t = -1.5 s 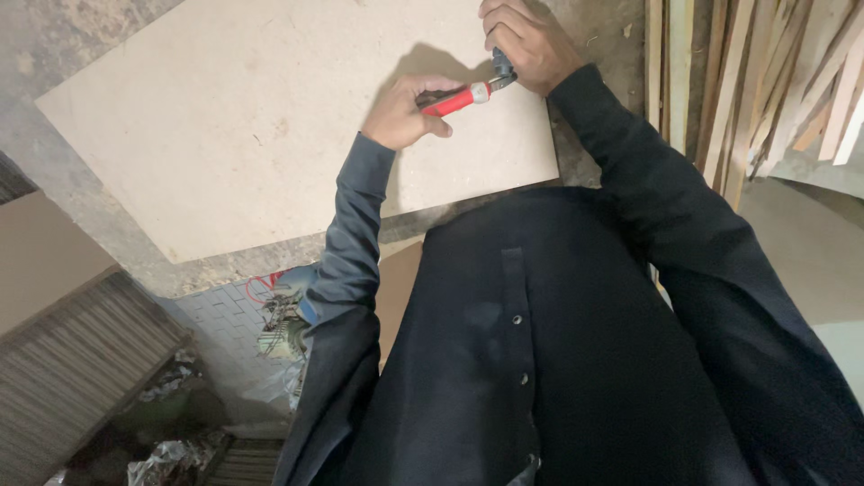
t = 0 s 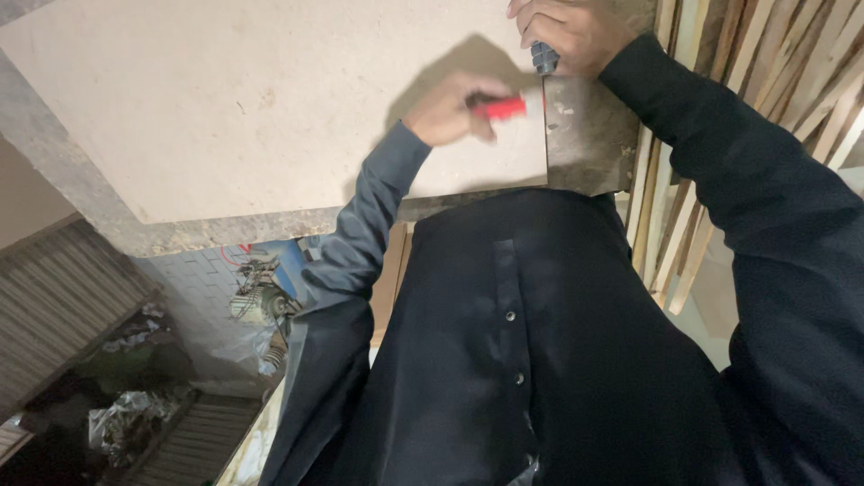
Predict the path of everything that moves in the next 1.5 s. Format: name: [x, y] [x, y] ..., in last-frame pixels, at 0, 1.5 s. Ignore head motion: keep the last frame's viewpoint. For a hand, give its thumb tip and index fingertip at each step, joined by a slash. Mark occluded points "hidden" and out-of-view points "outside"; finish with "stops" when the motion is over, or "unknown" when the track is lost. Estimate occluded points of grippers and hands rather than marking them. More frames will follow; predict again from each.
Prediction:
left hand: [491, 138]/[512, 96] [475, 128]/[489, 94]

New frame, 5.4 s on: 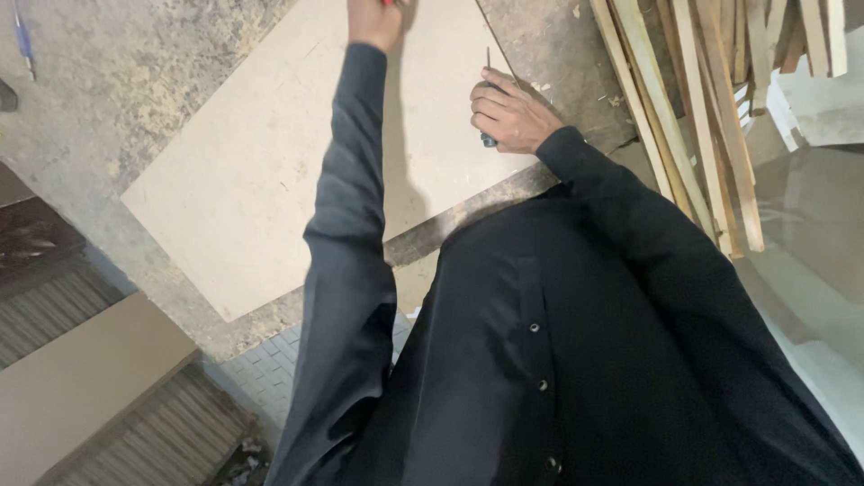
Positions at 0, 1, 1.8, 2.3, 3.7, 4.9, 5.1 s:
red-handled cutting pliers: [389, 3] [434, 39] [437, 16] hidden [540, 209] [466, 67] [469, 66]
black-handled screwdriver: [487, 111] [622, 218] [535, 178] [542, 173] [601, 200] [547, 155] [547, 156]
left hand: outside [427, 52]/[429, 35] [421, 15]/[418, 11] unknown
right hand: [491, 130]/[480, 121] [594, 221]/[617, 204] [515, 174]/[536, 154] [516, 170]/[539, 159] [568, 205]/[584, 201] [523, 155]/[546, 151] [523, 154]/[546, 151]

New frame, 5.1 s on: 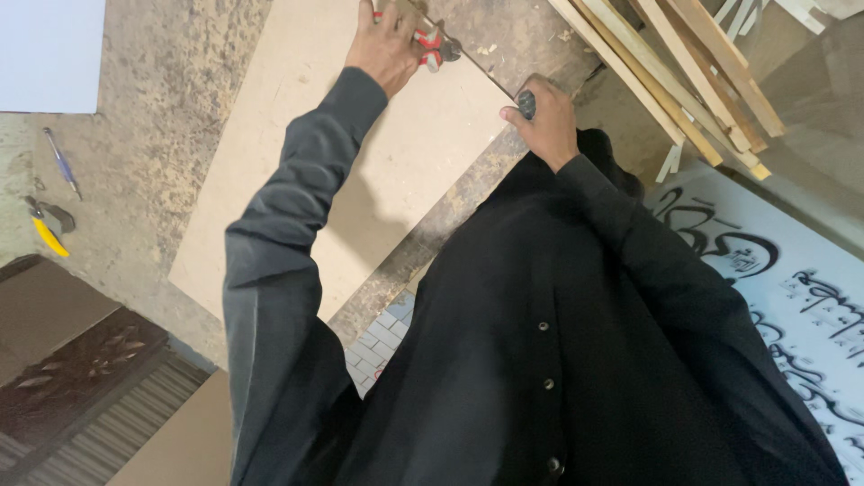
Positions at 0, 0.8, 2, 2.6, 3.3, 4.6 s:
red-handled cutting pliers: [425, 49] [421, 53] [460, 76] [464, 66] [454, 58] [562, 163]
black-handled screwdriver: [527, 105] [526, 103] [564, 92] [539, 74] [535, 73] [606, 136]
left hand: [414, 48]/[410, 45] [421, 89]/[422, 84] [476, 116]/[459, 103] [468, 85]/[457, 91] [443, 78]/[436, 69] [553, 184]/[550, 177]
right hand: [502, 112]/[524, 102] [501, 108]/[525, 97] [542, 105]/[552, 78] [516, 89]/[522, 74] [511, 88]/[518, 75] [591, 158]/[590, 149]

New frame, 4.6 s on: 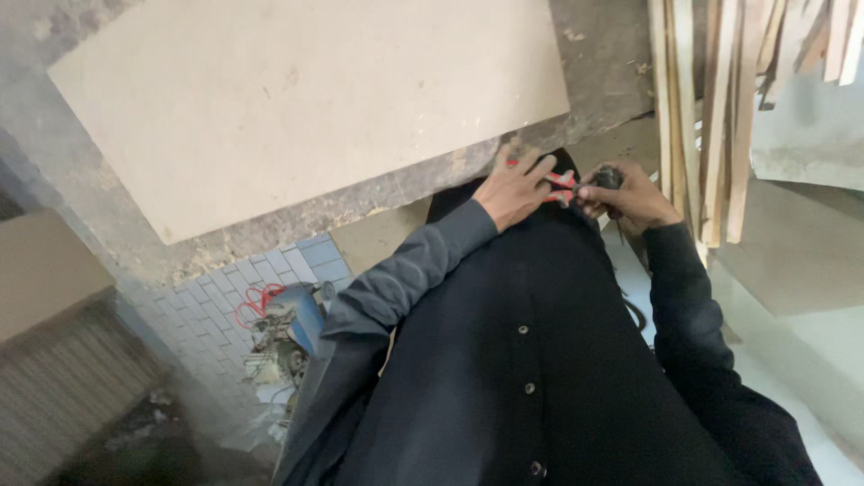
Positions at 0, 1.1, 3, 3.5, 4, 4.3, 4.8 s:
red-handled cutting pliers: [556, 186] [416, 149] [490, 48] [463, 51] [435, 54] [458, 89] [459, 100]
black-handled screwdriver: [603, 182] [531, 50] [511, 78] [508, 84] [506, 87] [513, 87] [501, 89]
left hand: [540, 200]/[539, 192] [415, 186]/[411, 155] [465, 64]/[468, 54] unknown
right hand: [583, 194]/[583, 186] [518, 62]/[536, 16] [504, 90]/[507, 77] [499, 95]/[511, 83] [498, 101]/[512, 88] [502, 103]/[510, 94] [501, 108]/[494, 85]

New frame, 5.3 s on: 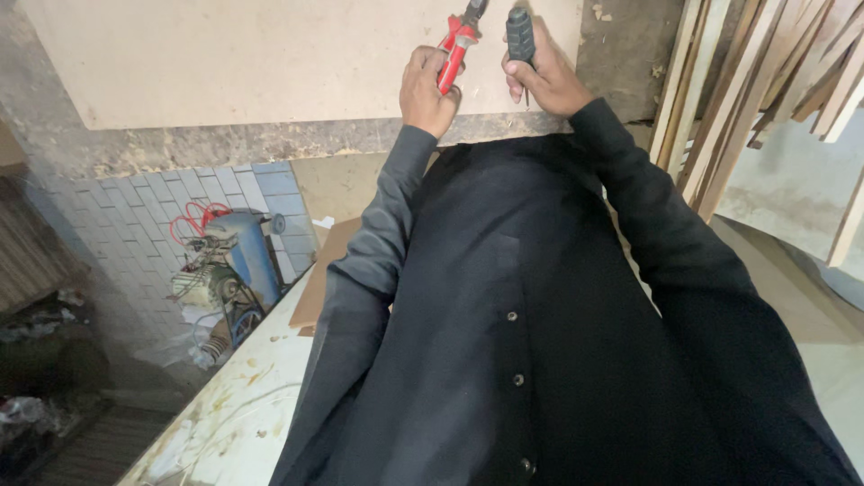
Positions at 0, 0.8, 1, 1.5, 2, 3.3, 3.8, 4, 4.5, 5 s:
red-handled cutting pliers: [459, 45] [460, 47] [460, 45] [461, 45] [458, 40] [536, 37] [510, 56] [500, 63] [475, 81] [475, 97]
black-handled screwdriver: [521, 45] [513, 50] [512, 50] [501, 54] [522, 46] [569, 71] [561, 71] [562, 71] [571, 75] [566, 95]
left hand: [448, 91]/[454, 70] [454, 90]/[458, 66] [456, 90]/[459, 66] [457, 88]/[458, 63] [455, 85]/[456, 61] [518, 62]/[530, 44] [539, 72]/[551, 57] [539, 69]/[549, 53] [453, 95]/[460, 80] [463, 96]/[462, 86]
right hand: [511, 64]/[510, 39] [503, 71]/[502, 53] [505, 68]/[503, 49] [495, 75]/[495, 52] [512, 72]/[509, 58] [550, 73]/[565, 59] [542, 73]/[559, 56] [543, 77]/[557, 63] [552, 78]/[564, 69] [525, 109]/[575, 81]

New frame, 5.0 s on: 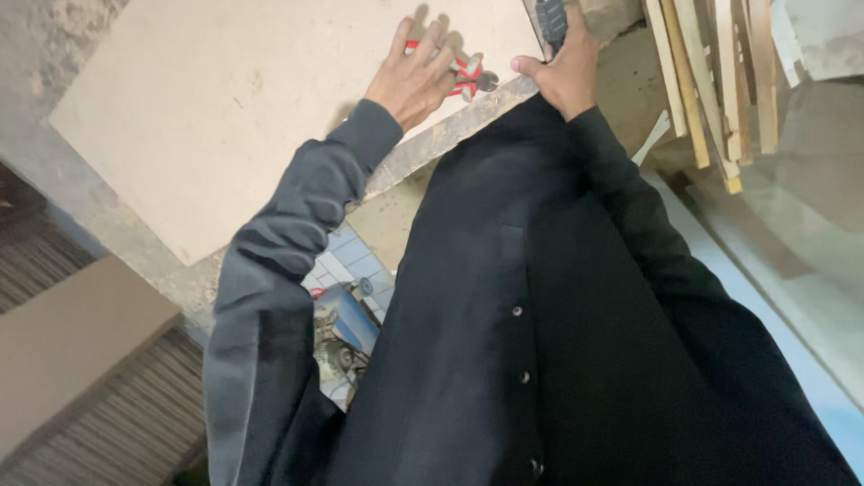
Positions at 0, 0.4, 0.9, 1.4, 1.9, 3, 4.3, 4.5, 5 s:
red-handled cutting pliers: [460, 76] [462, 77] [464, 103] [464, 105] [510, 132] [475, 99] [477, 148] [482, 151] [481, 101]
black-handled screwdriver: [552, 24] [550, 31] [552, 29] [557, 20] [565, 85] [557, 34] [534, 99] [550, 96] [579, 26]
left hand: [447, 81]/[443, 73] [447, 83]/[442, 74] [448, 131]/[447, 111] [452, 129]/[457, 121] [492, 153]/[500, 135] [469, 120]/[463, 111] [464, 176]/[475, 152] [472, 171]/[476, 157] [477, 131]/[475, 109]
right hand: [518, 62]/[555, 5] [512, 66]/[552, 9] [515, 64]/[551, 17] [520, 61]/[553, 18] [548, 105]/[551, 90] [525, 54]/[548, 39] [523, 124]/[524, 107] [532, 130]/[540, 111] [542, 48]/[568, 30]

